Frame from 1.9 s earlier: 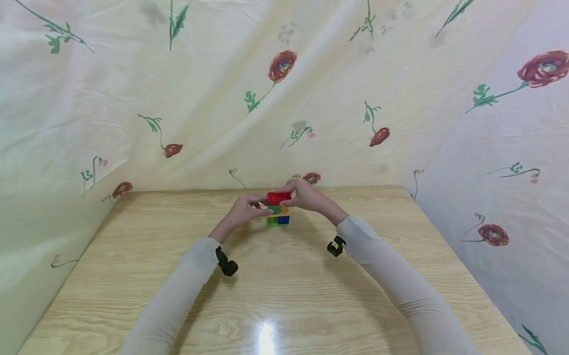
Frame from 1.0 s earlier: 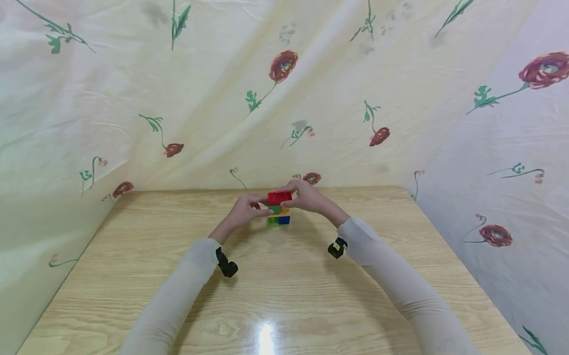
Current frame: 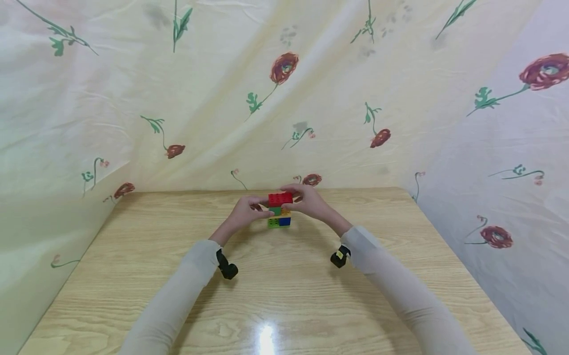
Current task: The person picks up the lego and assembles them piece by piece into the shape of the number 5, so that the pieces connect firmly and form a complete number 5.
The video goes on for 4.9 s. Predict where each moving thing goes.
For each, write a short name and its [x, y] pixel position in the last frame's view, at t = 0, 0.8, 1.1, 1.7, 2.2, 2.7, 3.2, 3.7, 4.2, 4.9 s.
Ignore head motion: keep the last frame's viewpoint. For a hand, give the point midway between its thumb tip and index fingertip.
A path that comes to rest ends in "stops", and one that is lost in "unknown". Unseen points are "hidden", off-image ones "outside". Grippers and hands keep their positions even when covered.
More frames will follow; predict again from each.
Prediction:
left hand: [284, 208] [283, 209] [283, 209] [283, 208] [282, 205] [280, 202] [276, 201] [273, 203] [272, 206] [274, 210]
right hand: [291, 198] [296, 211] [296, 213] [297, 215] [297, 213] [296, 213] [295, 213] [294, 215] [294, 218] [294, 222]

